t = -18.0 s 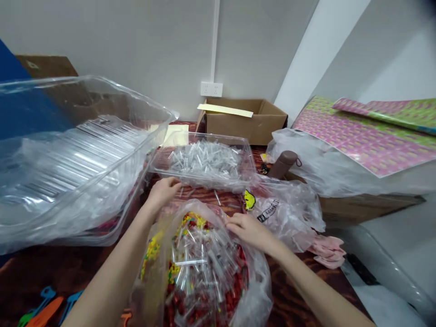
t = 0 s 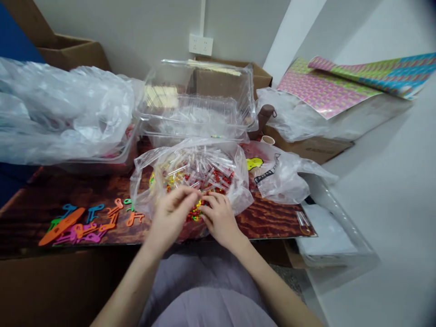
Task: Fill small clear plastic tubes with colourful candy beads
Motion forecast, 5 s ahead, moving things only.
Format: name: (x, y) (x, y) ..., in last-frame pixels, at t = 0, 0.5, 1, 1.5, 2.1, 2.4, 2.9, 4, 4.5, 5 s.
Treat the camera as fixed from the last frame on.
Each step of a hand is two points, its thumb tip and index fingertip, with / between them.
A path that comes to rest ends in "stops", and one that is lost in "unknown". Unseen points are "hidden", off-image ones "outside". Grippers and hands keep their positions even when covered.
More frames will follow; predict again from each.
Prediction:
left hand: (201, 200)/(204, 203) (189, 200)/(193, 197) (193, 197)/(196, 196) (192, 193)/(195, 192) (192, 202)/(192, 191) (190, 211)/(190, 211) (196, 208)/(196, 210) (195, 205)/(194, 209) (194, 206)/(197, 205) (189, 209)/(191, 211)
right hand: (202, 212)/(197, 210) (217, 188)/(211, 186) (204, 195)/(208, 195) (213, 190)/(211, 186) (228, 200)/(225, 190) (237, 204)/(234, 198) (236, 206)/(232, 201) (224, 171)/(223, 160) (215, 200)/(213, 196) (210, 207)/(205, 204)

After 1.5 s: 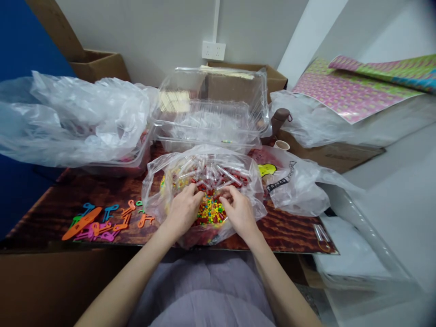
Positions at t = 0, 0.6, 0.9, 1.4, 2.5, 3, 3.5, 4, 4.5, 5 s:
left hand: (201, 199)/(203, 198) (200, 209)/(201, 198) (198, 217)/(199, 217) (204, 216)/(204, 217) (204, 211)/(202, 215) (202, 213)/(205, 212) (198, 215)/(199, 217) (204, 212)/(207, 213) (208, 208)/(208, 211) (197, 212)/(198, 213)
right hand: (222, 198)/(220, 193) (238, 209)/(235, 198) (247, 214)/(244, 207) (247, 216)/(242, 210) (234, 179)/(233, 167) (224, 208)/(222, 204) (219, 215)/(214, 212) (223, 213)/(219, 214) (227, 213)/(223, 213) (219, 214)/(215, 213)

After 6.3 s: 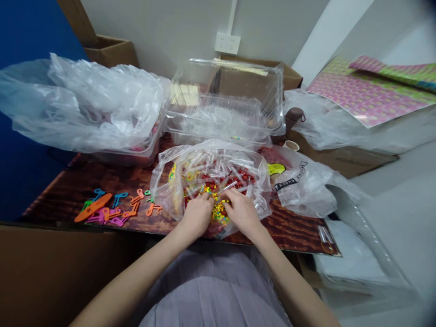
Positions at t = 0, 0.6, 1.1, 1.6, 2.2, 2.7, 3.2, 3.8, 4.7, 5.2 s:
small clear plastic tube: (229, 186) (217, 197) (205, 207) (208, 205) (210, 205) (211, 208) (211, 208) (212, 206) (209, 204) (209, 200)
left hand: (208, 206)/(211, 206) (213, 203)/(215, 200) (209, 202)/(212, 198) (209, 203)/(215, 197) (211, 203)/(216, 198) (214, 206)/(218, 201) (213, 207)/(219, 202) (214, 207)/(218, 202) (211, 203)/(213, 198) (212, 201)/(212, 196)
right hand: (228, 203)/(221, 200) (229, 207)/(224, 207) (219, 204)/(214, 202) (223, 200)/(222, 197) (222, 201)/(219, 198) (223, 203)/(220, 203) (223, 204)/(219, 205) (225, 204)/(219, 202) (218, 201)/(215, 198) (212, 197)/(215, 194)

